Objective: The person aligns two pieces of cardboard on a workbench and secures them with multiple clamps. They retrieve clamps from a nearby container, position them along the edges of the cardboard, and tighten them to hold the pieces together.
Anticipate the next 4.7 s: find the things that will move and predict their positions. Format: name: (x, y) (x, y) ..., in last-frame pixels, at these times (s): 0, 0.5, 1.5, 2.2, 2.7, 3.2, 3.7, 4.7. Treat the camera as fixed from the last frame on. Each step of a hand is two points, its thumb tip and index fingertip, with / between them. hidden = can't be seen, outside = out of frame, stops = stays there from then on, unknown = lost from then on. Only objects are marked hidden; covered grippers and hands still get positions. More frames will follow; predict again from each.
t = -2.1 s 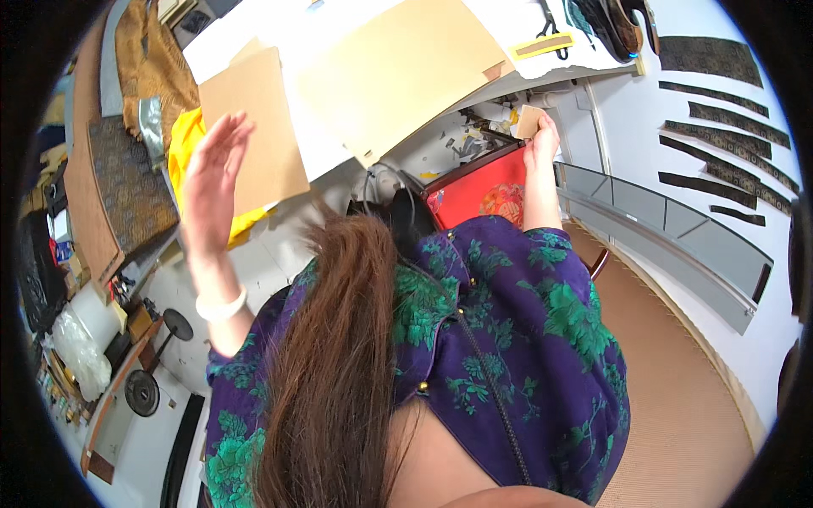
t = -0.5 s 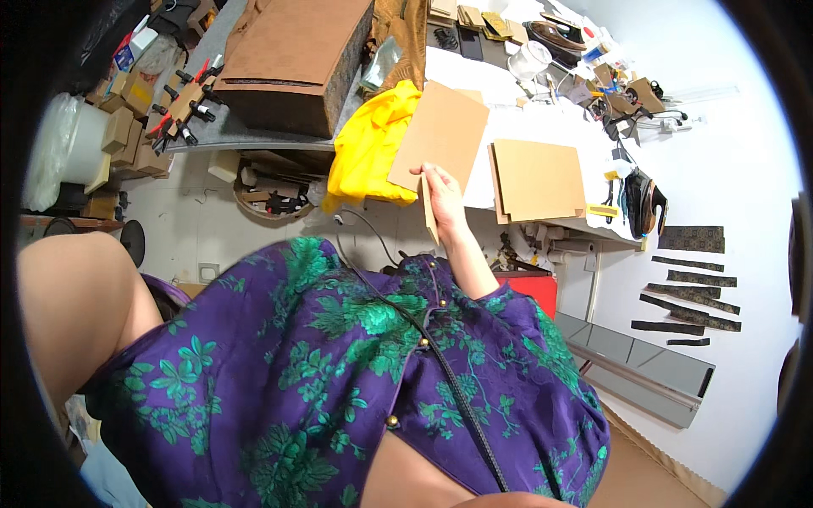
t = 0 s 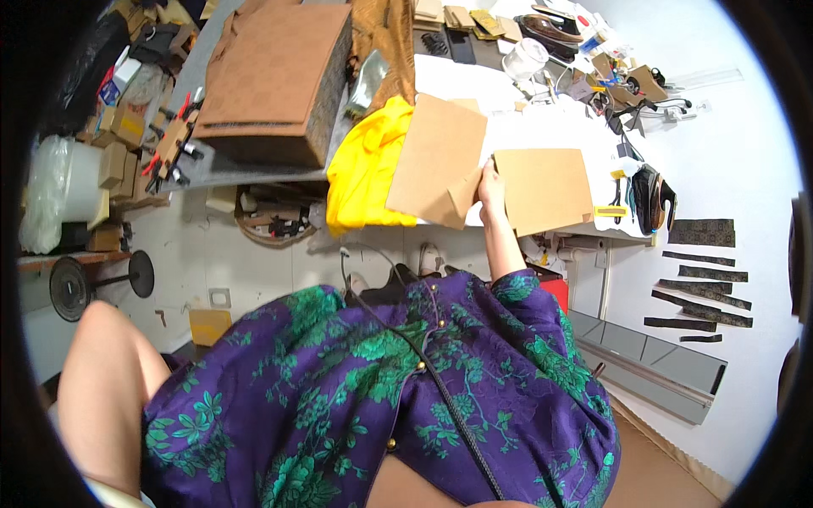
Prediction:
plain rectangular cardboard sheet: (437, 159) (437, 159) (437, 159) (437, 159) (437, 159) (438, 169) (400, 124) (452, 162)
small cardboard scrap: (465, 194) (439, 216) (382, 265) hidden hidden hidden hidden hidden
narrow cardboard strip: hidden hidden (309, 287) (298, 281) (499, 204) (547, 202) (574, 218) (614, 244)
right hand: (486, 161)/(473, 166) (516, 112)/(516, 114) (355, 242)/(361, 258) (287, 265)/(287, 272) (483, 213)/(484, 206) (539, 207)/(537, 205) (567, 221)/(559, 224) (623, 237)/(609, 229)

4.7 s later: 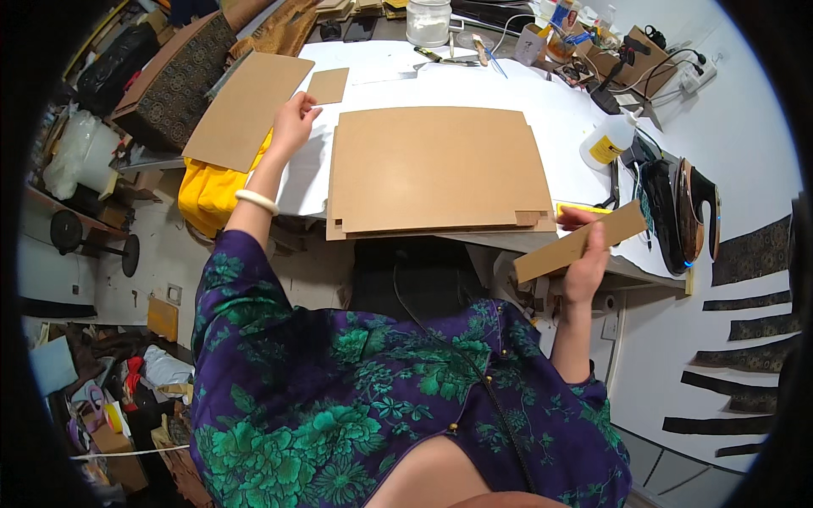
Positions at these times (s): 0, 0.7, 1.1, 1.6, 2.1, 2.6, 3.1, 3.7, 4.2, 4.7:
large cardboard backing sheet: (335, 229) (335, 229) (335, 229) (335, 229) (335, 229) (335, 229) (335, 229) (452, 239) (452, 241) (496, 227)
narrow cardboard strip: (581, 243) (572, 240) (578, 243) (568, 237) (560, 232) (561, 233) (597, 249) (561, 231) stops
left hand: (321, 108)/(316, 107) (379, 121)/(383, 114) (408, 239)/(427, 220) (392, 235)/(414, 224) (395, 236)/(412, 224) (400, 241)/(411, 225) (363, 218)/(355, 198) (347, 221)/(333, 203) stops
right hand: (598, 222)/(566, 210) (599, 239)/(588, 230) (605, 238)/(597, 238) (596, 235)/(587, 238) (580, 228)/(579, 227) (580, 230)/(578, 229) (610, 221)/(593, 215) (575, 204)/(562, 196) stops

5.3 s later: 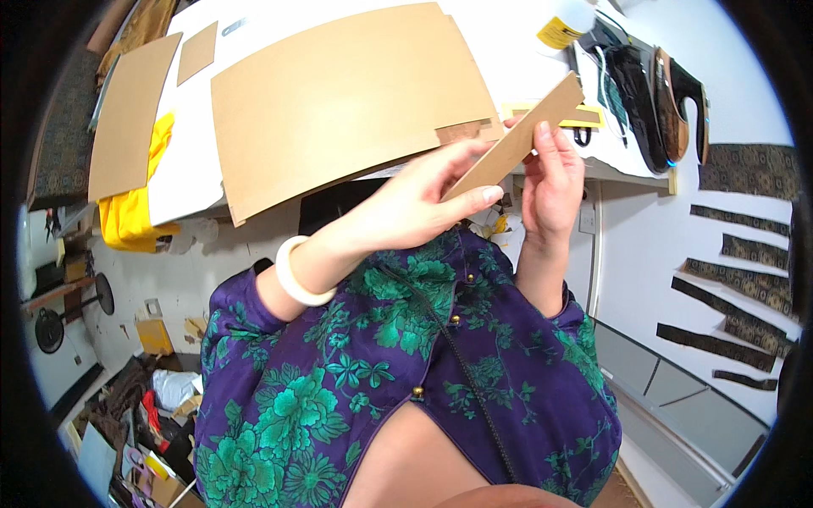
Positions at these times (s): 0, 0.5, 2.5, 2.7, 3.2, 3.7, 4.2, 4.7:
narrow cardboard strip: (514, 140) (510, 194) (494, 191) (502, 194) (541, 175) (533, 116) (588, 133) (546, 135)
short cardboard offcut: hidden hidden (453, 213) (459, 221) (324, 249) (157, 220) hidden hidden
left hand: (485, 186)/(492, 153) (496, 214)/(485, 221) (474, 189)/(472, 207) (479, 201)/(475, 219) (341, 243)/(332, 238) (154, 234)/(160, 224) (173, 231)/(161, 234) (445, 174)/(489, 114)
right hand: (552, 128)/(534, 114) (551, 205)/(579, 176) (496, 200)/(512, 190) (504, 195)/(518, 194) (553, 174)/(538, 165) (557, 107)/(547, 111) (615, 136)/(610, 127) (587, 135)/(588, 129)

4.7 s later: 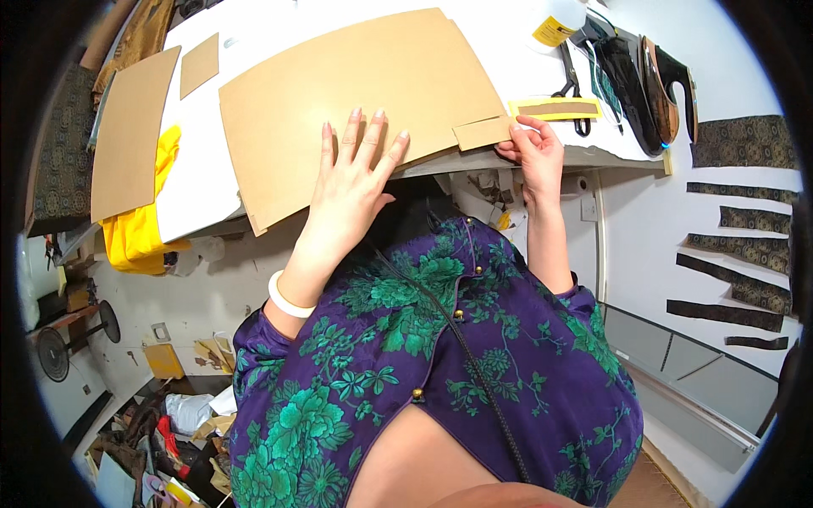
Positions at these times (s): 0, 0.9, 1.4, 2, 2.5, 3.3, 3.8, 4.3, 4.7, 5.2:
narrow cardboard strip: (484, 132) (477, 132) (464, 132) (464, 132) hidden hidden hidden hidden hidden hidden
yellow-edged strip: (555, 109) (555, 109) (545, 104) (491, 69) (208, 292) (137, 241) (147, 220) (108, 214) hidden hidden
left hand: (384, 190)/(405, 133) (390, 184)/(406, 132) (388, 196)/(389, 137) (313, 219)/(297, 189) (234, 331)/(230, 321) (168, 246)/(172, 241) (184, 233)/(185, 231) (176, 236)/(176, 234) (174, 237)/(175, 234) (172, 242)/(173, 239)
right hand: (513, 125)/(516, 119) (487, 118)/(507, 105) (528, 116)/(526, 112) (512, 99)/(491, 61) (256, 276)/(227, 293) (160, 252)/(158, 254) (165, 224)/(160, 217) (126, 210)/(121, 205) (160, 222)/(161, 216) (158, 222)/(163, 219)

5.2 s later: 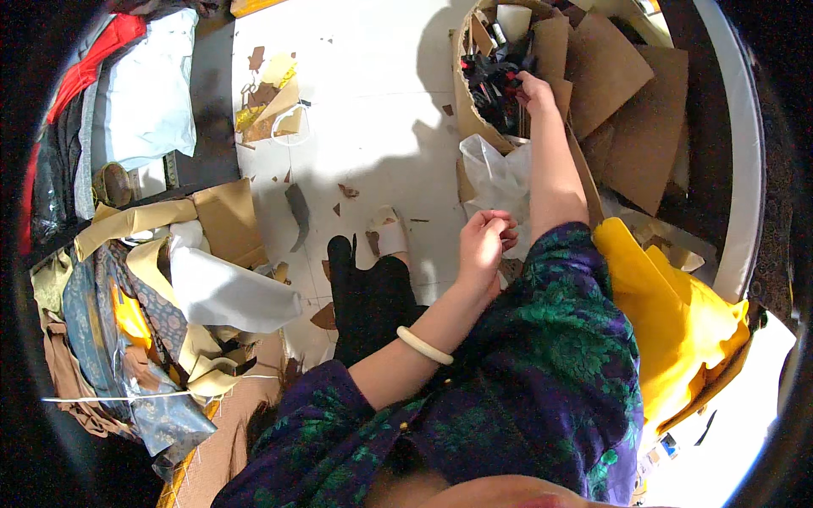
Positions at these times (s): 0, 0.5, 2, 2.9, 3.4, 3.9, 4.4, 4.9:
black spring clamp: (511, 84) (425, 171) outside outside outside outside outside outside
left hand: (501, 218)/(504, 214) (441, 162)/(435, 154) outside outside outside outside outside outside
right hand: (512, 71)/(512, 81) (493, 134)/(486, 141) (676, 439)/(679, 431) outside outside outside outside outside

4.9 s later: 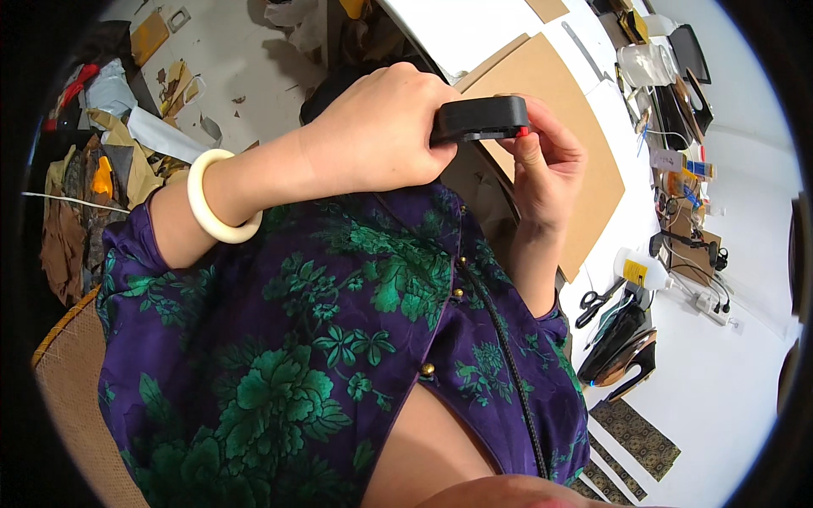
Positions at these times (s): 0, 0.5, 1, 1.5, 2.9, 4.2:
large notched cardboard sheet: (578, 146) (578, 146) (578, 146) (578, 146) (578, 146) (560, 193)
large cardboard backing sheet: (495, 58) (495, 58) (495, 58) (495, 58) (495, 58) (499, 117)
black spring clamp: (473, 121) (453, 113) (427, 133) (416, 158) (552, 282) (494, 220)
small red clamp pad: (522, 131) (502, 127) (479, 142) (448, 142) (574, 275) (503, 200)
left hand: (443, 140)/(436, 129) (433, 151)/(419, 136) (430, 186)/(413, 178) (431, 216)/(418, 211) (479, 87)/(466, 74) (497, 178)/(486, 178)
right hand: (517, 135)/(510, 103) (491, 132)/(485, 110) (475, 156)/(471, 134) (460, 182)/(458, 119) (531, 287)/(522, 264) (478, 219)/(466, 247)

